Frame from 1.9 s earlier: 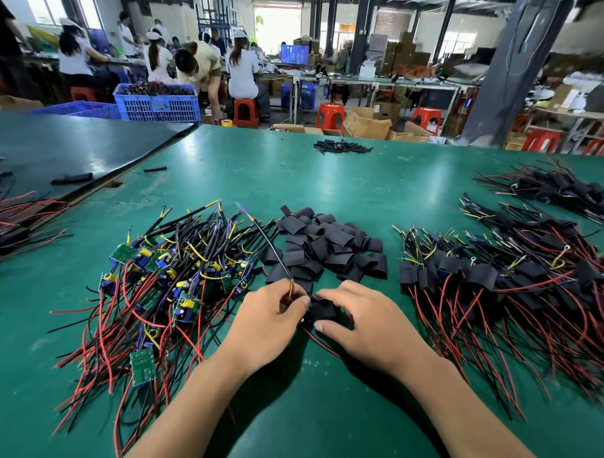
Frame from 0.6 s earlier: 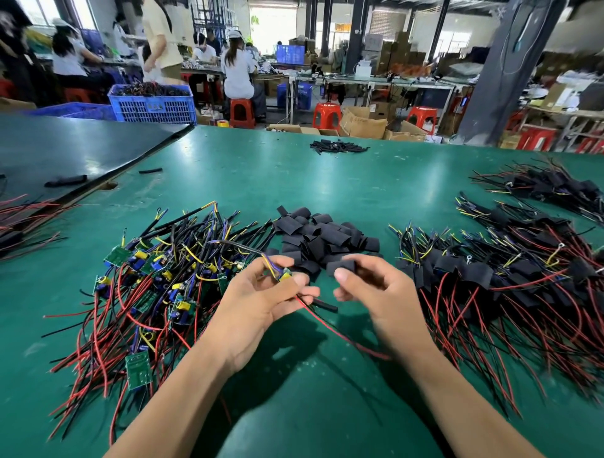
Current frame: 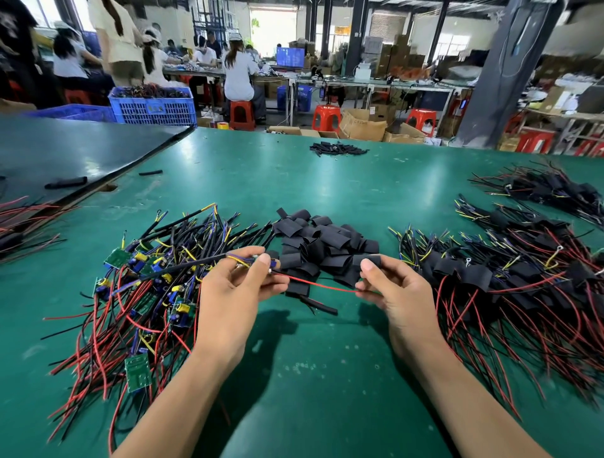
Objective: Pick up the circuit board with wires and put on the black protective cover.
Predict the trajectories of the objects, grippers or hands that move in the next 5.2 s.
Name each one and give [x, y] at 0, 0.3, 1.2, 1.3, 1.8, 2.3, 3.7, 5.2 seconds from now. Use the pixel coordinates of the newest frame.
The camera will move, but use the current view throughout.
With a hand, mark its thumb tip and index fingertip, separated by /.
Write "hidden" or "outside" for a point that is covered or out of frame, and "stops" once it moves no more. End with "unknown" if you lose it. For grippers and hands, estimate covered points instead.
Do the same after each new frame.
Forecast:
circuit board with wires: [264, 264] [253, 260] [245, 259] [246, 260] [243, 259] [243, 260] [300, 279] [300, 279]
black protective sleeve: [367, 262] [368, 263] [360, 263] [358, 263] [356, 267] [356, 268] [323, 280] [323, 273]
left hand: [261, 258]/[264, 253] [247, 253]/[252, 250] [240, 250]/[246, 251] [240, 251]/[245, 251] [236, 250]/[242, 251] [236, 250]/[243, 252] [290, 272]/[302, 275] [297, 275]/[295, 275]
right hand: [363, 264]/[367, 260] [365, 265]/[368, 262] [359, 267]/[350, 263] [359, 267]/[348, 261] [355, 273]/[345, 262] [356, 272]/[347, 262] [316, 290]/[319, 270] [317, 285]/[321, 262]

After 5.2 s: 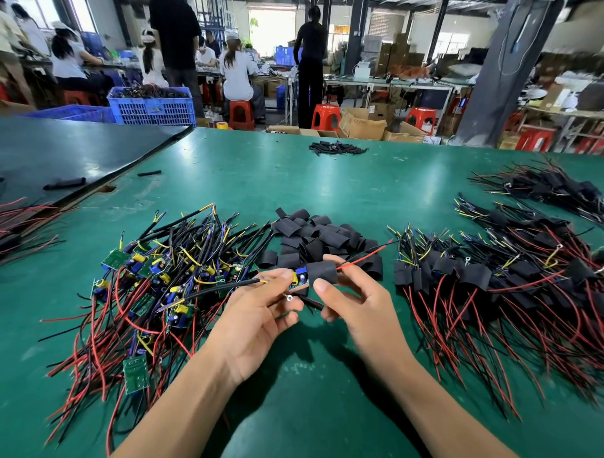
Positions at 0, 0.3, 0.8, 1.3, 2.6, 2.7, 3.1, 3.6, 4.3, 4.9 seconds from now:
circuit board with wires: [298, 279] [303, 282] [305, 282] [304, 277] [309, 282] [309, 282] [309, 280] [309, 283] [304, 281] [316, 278]
black protective sleeve: [322, 273] [327, 275] [326, 279] [321, 281] [321, 283] [320, 283] [318, 278] [320, 280] [311, 280] [327, 276]
left hand: [295, 275]/[294, 274] [299, 278]/[301, 280] [301, 276]/[301, 280] [297, 269]/[304, 279] [306, 288]/[309, 288] [306, 288]/[309, 288] [302, 283]/[306, 270] [298, 283]/[300, 280] [296, 278]/[294, 280] [307, 285]/[308, 274]
right hand: [316, 285]/[319, 262] [324, 280]/[325, 263] [322, 282]/[322, 272] [327, 266]/[310, 293] [329, 272]/[306, 282] [328, 273]/[306, 282] [320, 277]/[312, 268] [331, 271]/[317, 268] [323, 273]/[307, 264] [337, 267]/[327, 284]

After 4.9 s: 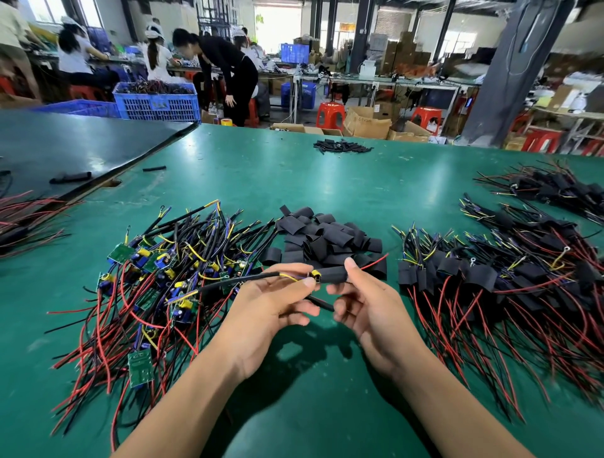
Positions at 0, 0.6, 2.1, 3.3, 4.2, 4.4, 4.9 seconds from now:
circuit board with wires: [321, 276] [316, 280] [316, 274] [309, 277] [320, 274] stops
black protective sleeve: [332, 275] [327, 277] [326, 273] [310, 276] [322, 273] [319, 274] [317, 275]
left hand: [312, 283]/[313, 272] [308, 274]/[312, 289] [304, 278]/[309, 268] [302, 284]/[302, 279] [307, 285]/[308, 277] [306, 284]/[306, 276] [303, 280]/[306, 268]
right hand: [343, 265]/[332, 282] [332, 274]/[326, 264] [335, 271]/[323, 259] [314, 279]/[298, 269] [338, 271]/[327, 262] [335, 269]/[324, 261] [332, 274]/[322, 270]

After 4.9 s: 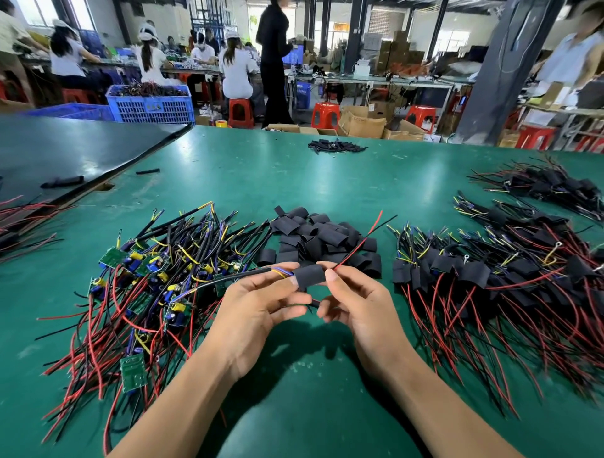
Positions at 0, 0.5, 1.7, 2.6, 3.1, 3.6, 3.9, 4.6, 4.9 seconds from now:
circuit board with wires: hidden hidden hidden [236, 281] [263, 268] [281, 272] [282, 283] [279, 281] [270, 271]
black protective sleeve: hidden hidden hidden hidden hidden hidden [306, 290] [319, 296] [326, 290]
left hand: [295, 281]/[299, 269] [290, 279]/[292, 275] [304, 297]/[310, 303] [232, 284]/[236, 263] [259, 263]/[256, 263] [283, 275]/[282, 266] [288, 276]/[288, 265] [291, 283]/[286, 273] [280, 272]/[272, 264]
right hand: [325, 274]/[315, 271] [321, 280]/[316, 283] [413, 262]/[384, 269] [325, 289]/[318, 297] [331, 290]/[329, 290] [307, 311]/[293, 295] [307, 304]/[300, 285] [330, 295]/[328, 293] [336, 285]/[333, 269]

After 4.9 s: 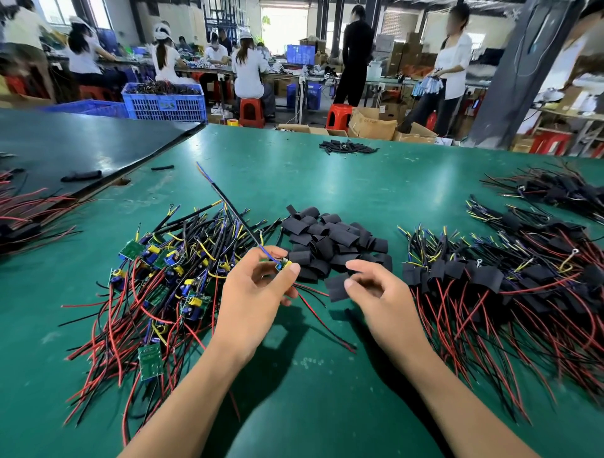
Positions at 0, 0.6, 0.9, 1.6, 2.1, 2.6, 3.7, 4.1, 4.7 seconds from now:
circuit board with wires: [284, 266] [292, 270] [286, 271] [245, 252] [245, 250] [298, 262] [311, 274] [312, 275] [318, 275]
black protective sleeve: [338, 287] [347, 281] [344, 279] [365, 269] [351, 279] [345, 271] [336, 277] stops
left hand: [294, 268]/[287, 259] [302, 272]/[297, 254] [294, 271]/[285, 264] [247, 246]/[235, 246] [249, 245]/[235, 245] [289, 258]/[296, 261] [308, 268]/[302, 276] [309, 270]/[306, 280] [311, 266]/[313, 290]
right hand: [348, 283]/[346, 266] [348, 274]/[348, 265] [342, 275]/[343, 269] [354, 273]/[361, 268] [341, 285]/[346, 278] [339, 279]/[338, 269] [323, 291]/[335, 270] [324, 290]/[327, 273] [328, 273]/[330, 279]

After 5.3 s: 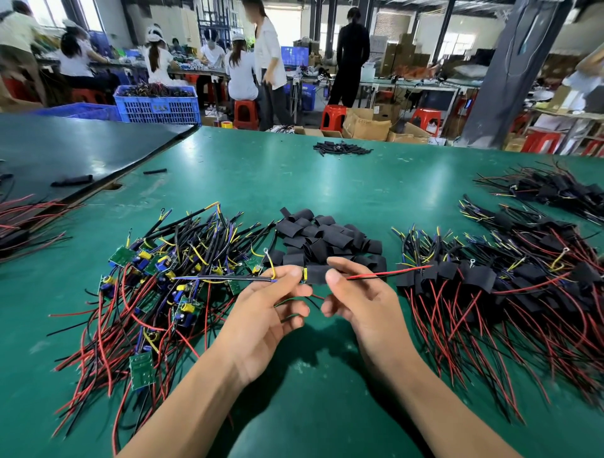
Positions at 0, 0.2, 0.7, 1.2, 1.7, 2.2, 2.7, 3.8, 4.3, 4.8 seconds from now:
circuit board with wires: [312, 275] [320, 280] [318, 276] [311, 272] [311, 273] [320, 282] [385, 244] hidden hidden hidden
black protective sleeve: [320, 275] [326, 279] [319, 276] [312, 272] [312, 274] [321, 282] [386, 245] hidden hidden hidden
circuit board with wires: hidden hidden hidden hidden hidden hidden hidden hidden [264, 276] [280, 259]
left hand: [304, 274]/[306, 275] [308, 277]/[310, 278] [301, 273]/[313, 276] [298, 270]/[313, 261] [300, 273]/[307, 262] [309, 282]/[311, 278] [300, 268]/[313, 277] [264, 283]/[257, 263] [270, 287]/[272, 275] [281, 268]/[276, 269]
right hand: [326, 273]/[325, 263] [337, 268]/[325, 264] [331, 273]/[319, 261] [326, 280]/[320, 266] [326, 278]/[320, 266] [326, 270]/[317, 291] [396, 243]/[368, 259] [342, 283]/[336, 281] [342, 285]/[336, 285] [316, 293]/[310, 285]

